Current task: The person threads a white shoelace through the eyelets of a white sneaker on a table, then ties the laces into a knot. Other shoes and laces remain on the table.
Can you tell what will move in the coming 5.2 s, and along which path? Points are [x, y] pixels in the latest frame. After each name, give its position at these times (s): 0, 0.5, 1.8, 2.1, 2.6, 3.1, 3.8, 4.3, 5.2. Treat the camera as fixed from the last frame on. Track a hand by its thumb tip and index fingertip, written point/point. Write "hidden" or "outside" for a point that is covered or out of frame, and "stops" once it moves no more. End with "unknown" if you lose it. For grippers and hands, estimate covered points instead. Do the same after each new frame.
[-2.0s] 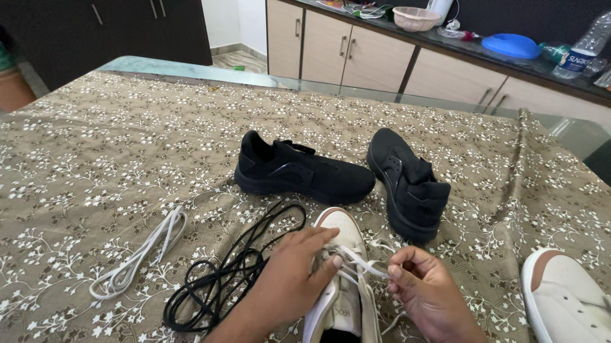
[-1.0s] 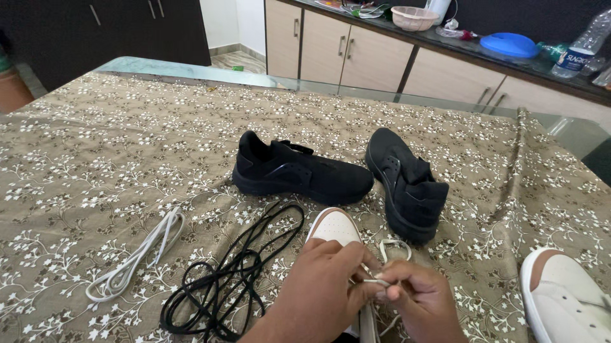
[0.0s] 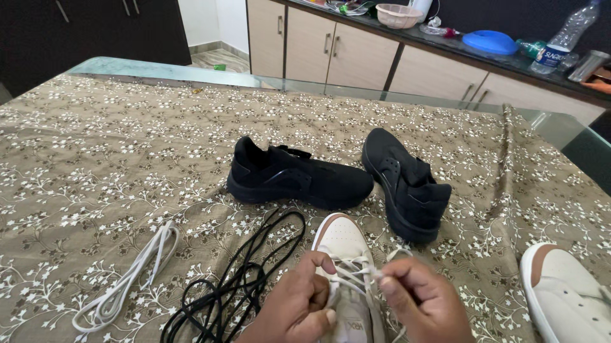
white shoelace of the sneaker: [361, 272] [357, 275] [355, 281] [361, 289] [364, 285] [368, 282] [359, 291] [353, 291] [344, 286]
left hand: [330, 317]/[329, 271] [305, 311]/[313, 269] [331, 295]/[332, 291] [328, 286]/[327, 285] [267, 238]/[275, 242] [311, 261]/[314, 265] [259, 235]/[282, 254] [296, 248]/[292, 270] [223, 228]/[242, 255]
right hand: [388, 283]/[384, 281] [352, 313]/[357, 306] [366, 307]/[349, 299] [402, 300]/[381, 274] [427, 235]/[426, 235] [427, 236]/[396, 254] [404, 264]/[396, 259] [400, 274]/[377, 263] [377, 289]/[370, 275]

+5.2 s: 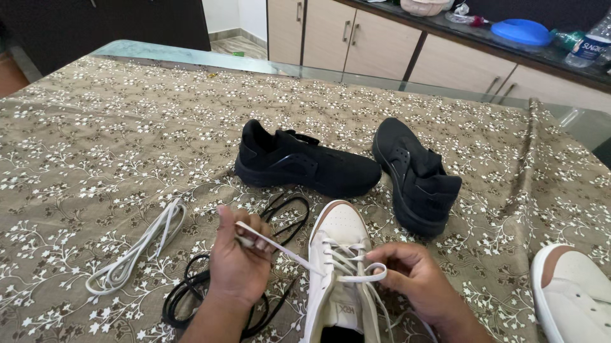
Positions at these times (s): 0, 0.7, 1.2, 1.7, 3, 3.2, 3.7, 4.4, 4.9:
white shoelace of the sneaker: [344, 269] [350, 272] [344, 271] [340, 267] [362, 273] [347, 266] stops
black shoelaces: [202, 281] [202, 281] [202, 281] [202, 281] [202, 281] [202, 281] [247, 279] [235, 275] [217, 276]
left hand: [228, 204]/[245, 230] [331, 282]/[314, 288] [293, 229]/[291, 254] [281, 215]/[278, 236] [331, 299]/[339, 263] [300, 239]/[299, 235] [248, 280]/[233, 269] [191, 234]/[181, 234] [246, 286]/[236, 280]
right hand: [377, 274]/[371, 260] [385, 269]/[375, 260] [382, 277]/[374, 262] [378, 283]/[368, 267] [499, 242]/[516, 251] [429, 268]/[444, 266] [401, 279]/[410, 282] [395, 282]/[402, 286] [394, 282]/[402, 288]

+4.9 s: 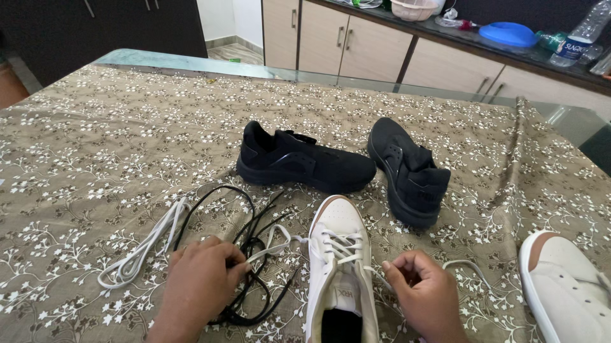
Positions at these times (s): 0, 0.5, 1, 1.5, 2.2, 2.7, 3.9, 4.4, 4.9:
white shoelace of the sneaker: [340, 252] [340, 251] [341, 250] [349, 247] [353, 244] [347, 240] [352, 264] stops
left hand: [249, 271]/[239, 267] [244, 249]/[244, 247] [291, 276]/[298, 261] [354, 264]/[348, 241] [361, 282]/[357, 276] [367, 282]/[356, 271] [329, 301]/[329, 253] [324, 300]/[317, 255] [328, 301]/[324, 249]
right hand: [386, 265]/[393, 271] [390, 264]/[396, 268] [398, 260]/[404, 265] [355, 284]/[368, 266] [388, 277]/[378, 264] [383, 280]/[375, 272] [435, 249]/[419, 252] [453, 257]/[439, 268] [380, 290]/[381, 295]

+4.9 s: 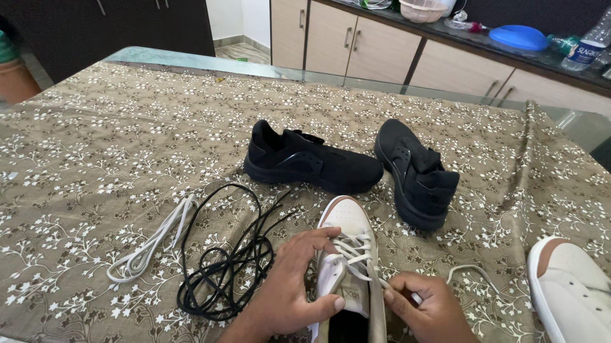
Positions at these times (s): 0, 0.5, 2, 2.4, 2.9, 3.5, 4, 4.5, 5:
white shoelace of the sneaker: [357, 265] [363, 265] [367, 265] [363, 262] [345, 245] [348, 242] stops
white sneaker with brown toe trim: [349, 273] [347, 274] [347, 276] [349, 274] [342, 263] stops
left hand: [336, 304]/[333, 251] [338, 305]/[342, 257] [324, 265]/[318, 254] [337, 300]/[311, 291] [317, 275]/[317, 284] [320, 272]/[318, 282] [321, 274]/[316, 282] [322, 278]/[314, 283] [318, 266]/[311, 283]
right hand: [387, 294]/[388, 299] [481, 285]/[473, 305] [483, 257]/[482, 251] [430, 232]/[433, 221] [348, 275]/[353, 268] [355, 286]/[352, 274] [353, 285]/[355, 277] [347, 285]/[355, 278] [341, 285]/[344, 275]

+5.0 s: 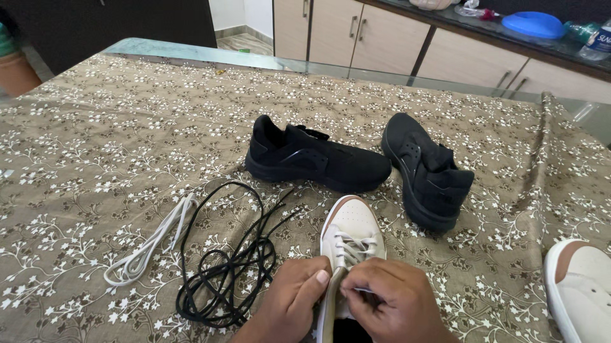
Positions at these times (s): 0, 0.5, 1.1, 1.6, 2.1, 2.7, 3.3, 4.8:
white shoelace of the sneaker: [353, 250] [354, 258] [357, 271] [360, 268] [351, 264] [348, 260] [348, 260] [360, 259]
white sneaker with brown toe trim: [350, 271] [351, 271] [355, 274] [354, 273] [354, 275] [350, 276] [349, 273] [357, 281]
left hand: [325, 275]/[317, 292] [327, 275]/[327, 280] [247, 222]/[252, 233] [338, 281]/[329, 288] [270, 227]/[272, 245] [342, 322]/[347, 241] [334, 319]/[350, 258] [334, 275]/[336, 270]
right hand: [349, 294]/[353, 284] [351, 297]/[364, 275] [383, 323]/[373, 233] [381, 317]/[369, 236] [378, 313]/[365, 240] [360, 329]/[362, 284] [364, 295]/[366, 279] [405, 300]/[397, 298]

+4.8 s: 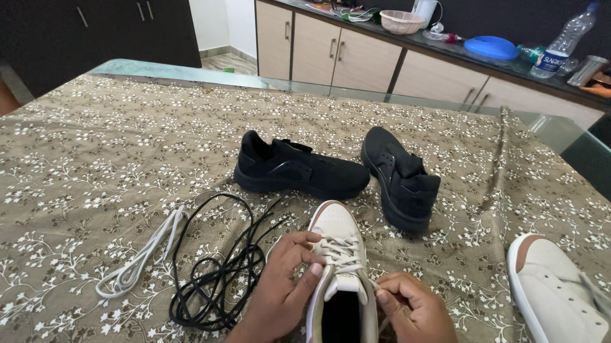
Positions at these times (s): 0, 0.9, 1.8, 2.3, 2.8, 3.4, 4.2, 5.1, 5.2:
white shoelace of the sneaker: [342, 255] [342, 263] [343, 263] [343, 260] [341, 256] [342, 257] [335, 258] [352, 262] [353, 264]
white sneaker with brown toe trim: [341, 276] [342, 290] stops
left hand: [318, 267]/[320, 263] [195, 244]/[187, 250] [299, 289]/[315, 287] [264, 252]/[278, 246] [257, 266]/[273, 249] [226, 227]/[235, 219] [341, 246]/[346, 240] [351, 253]/[348, 254] [351, 255]/[347, 258]
right hand: [383, 290]/[377, 291] [527, 258]/[524, 271] [406, 292]/[382, 294] [473, 271]/[449, 261] [498, 280]/[478, 261] [497, 260]/[490, 256] [354, 269]/[344, 249] [362, 278]/[356, 274] [354, 279]/[358, 276]

